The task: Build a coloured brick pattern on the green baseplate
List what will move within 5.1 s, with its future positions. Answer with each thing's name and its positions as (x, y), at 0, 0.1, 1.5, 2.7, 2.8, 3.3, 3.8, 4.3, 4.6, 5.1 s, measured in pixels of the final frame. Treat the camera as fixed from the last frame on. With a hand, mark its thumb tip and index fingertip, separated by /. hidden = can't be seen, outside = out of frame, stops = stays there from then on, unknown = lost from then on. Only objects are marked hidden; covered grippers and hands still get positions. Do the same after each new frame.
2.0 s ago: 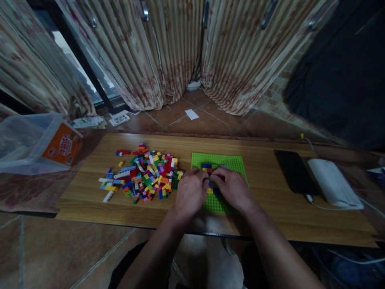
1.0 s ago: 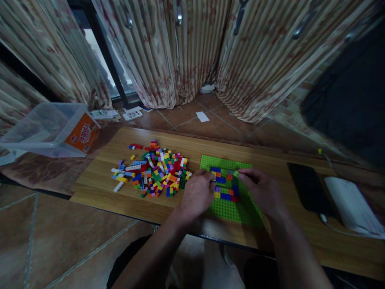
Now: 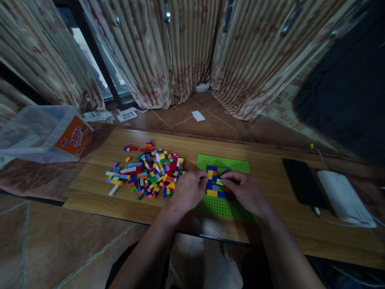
wide lime green brick: hidden hidden (162, 152) (208, 175) (210, 178) stops
dark green brick: hidden hidden (179, 186) (230, 176) (231, 177) (225, 179) hidden hidden hidden hidden
left hand: (204, 179)/(210, 180) (207, 182)/(213, 183) (165, 154)/(165, 159) (207, 180)/(212, 171) (210, 181)/(215, 173) (211, 182)/(216, 176) (211, 182)/(216, 177) (212, 183)/(218, 180) stops
right hand: (222, 179)/(219, 180) (220, 180)/(218, 183) (175, 192)/(175, 182) (232, 174)/(228, 173) (232, 175)/(226, 173) (228, 176)/(223, 176) (228, 176)/(227, 177) (225, 180)/(222, 176) (228, 177)/(227, 176) (225, 180)/(226, 179)

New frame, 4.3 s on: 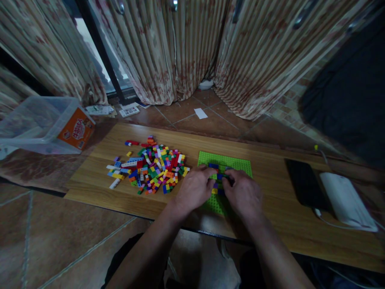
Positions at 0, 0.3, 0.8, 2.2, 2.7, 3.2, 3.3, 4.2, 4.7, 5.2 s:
wide lime green brick: (214, 177) (213, 176) (213, 177) (213, 176) (211, 172) (221, 180) (221, 180) hidden hidden hidden
left hand: (213, 180)/(219, 178) (212, 179)/(218, 175) (212, 181)/(217, 178) (213, 179)/(218, 173) (212, 176)/(214, 173) (219, 182)/(224, 178) (219, 182)/(224, 178) (212, 174)/(214, 170) (216, 177)/(215, 173) (215, 176)/(216, 181)
right hand: (226, 178)/(223, 174) (229, 175)/(228, 174) (226, 178)/(227, 177) (228, 177)/(233, 183) (238, 170)/(235, 179) (235, 172)/(230, 177) (235, 172)/(230, 177) (228, 178)/(227, 181) stops

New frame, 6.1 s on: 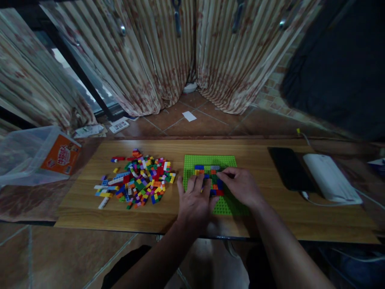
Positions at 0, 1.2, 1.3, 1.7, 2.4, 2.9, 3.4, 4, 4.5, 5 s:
orange brick: hidden hidden hidden hidden hidden (157, 186) (197, 166) (205, 180) (199, 176) (178, 190)
left hand: (216, 196)/(211, 182) (199, 179)/(203, 172) (194, 176)/(198, 169) (154, 161)/(156, 156) (121, 159)/(128, 163) (118, 159)/(124, 163) (138, 160)/(141, 162) (167, 162)/(169, 166) (142, 157)/(144, 160) (122, 159)/(126, 162)
right hand: (218, 173)/(218, 179) (220, 172)/(220, 176) (218, 174)/(219, 178) (214, 179)/(220, 183) (172, 185)/(174, 187) (157, 188)/(158, 185) (195, 170)/(198, 167) (205, 182)/(205, 180) (199, 180)/(200, 177) (178, 192)/(176, 186)

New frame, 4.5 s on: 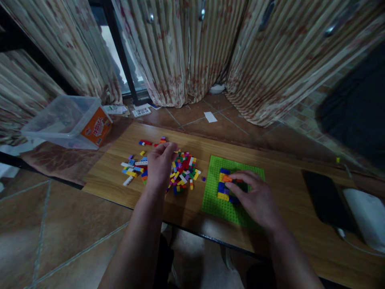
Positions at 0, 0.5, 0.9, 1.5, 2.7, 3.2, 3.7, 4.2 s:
orange brick: (227, 179) (200, 187) stops
tiny lime and purple brick piece: hidden hidden hidden hidden (194, 174) (201, 173) (200, 171) hidden
left hand: (179, 145)/(179, 149) (161, 142)/(162, 146) (139, 140)/(141, 142) (129, 141)/(131, 142) (198, 169)/(200, 165) (204, 162)/(208, 164) (188, 157)/(193, 159) (186, 170)/(187, 160)
right hand: (228, 182)/(228, 180) (201, 189)/(199, 182) (200, 178)/(199, 173) (162, 177)/(163, 169) (197, 163)/(196, 164) (205, 164)/(203, 165) (198, 174)/(197, 171) (196, 177)/(193, 174)

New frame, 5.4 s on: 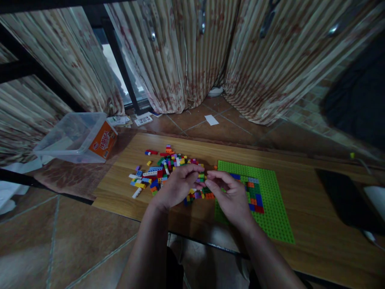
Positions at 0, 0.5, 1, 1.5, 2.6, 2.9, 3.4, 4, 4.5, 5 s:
tiny lime and purple brick piece: (202, 176) (211, 178) (208, 182) (196, 182) hidden hidden hidden hidden hidden hidden
red and white brick assembly: (153, 172) (153, 172) (153, 172) (153, 172) (155, 168) (180, 164) (195, 168) (198, 167) (197, 167) (188, 173)
narrow white brick: hidden hidden hidden hidden hidden (189, 175) (207, 174) (207, 177) (206, 175) (198, 177)
left hand: (203, 175)/(207, 172) (213, 175)/(210, 178) (215, 181)/(208, 182) (192, 181)/(196, 178) (151, 172)/(154, 168) (180, 170)/(180, 168) (201, 170)/(202, 168) (208, 166)/(199, 176) (204, 166)/(197, 172) (192, 164)/(194, 170)
right hand: (208, 181)/(206, 176) (208, 183)/(209, 176) (209, 185)/(211, 176) (197, 186)/(195, 179) (203, 182)/(200, 179) (202, 182)/(201, 175) (212, 177)/(206, 174) (213, 177)/(206, 175) (212, 177)/(205, 174) (206, 181)/(200, 176)

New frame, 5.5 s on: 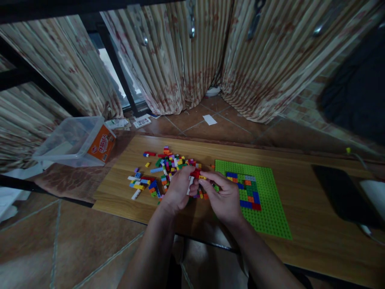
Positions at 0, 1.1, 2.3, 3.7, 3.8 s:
left hand: (196, 169)/(196, 176) (191, 166)/(197, 174) (199, 169)/(196, 173) (204, 180)/(204, 176) (205, 179)/(206, 173)
right hand: (201, 181)/(198, 175) (203, 180)/(200, 174) (203, 180)/(197, 176) (208, 175)/(206, 175) (210, 174)/(208, 174)

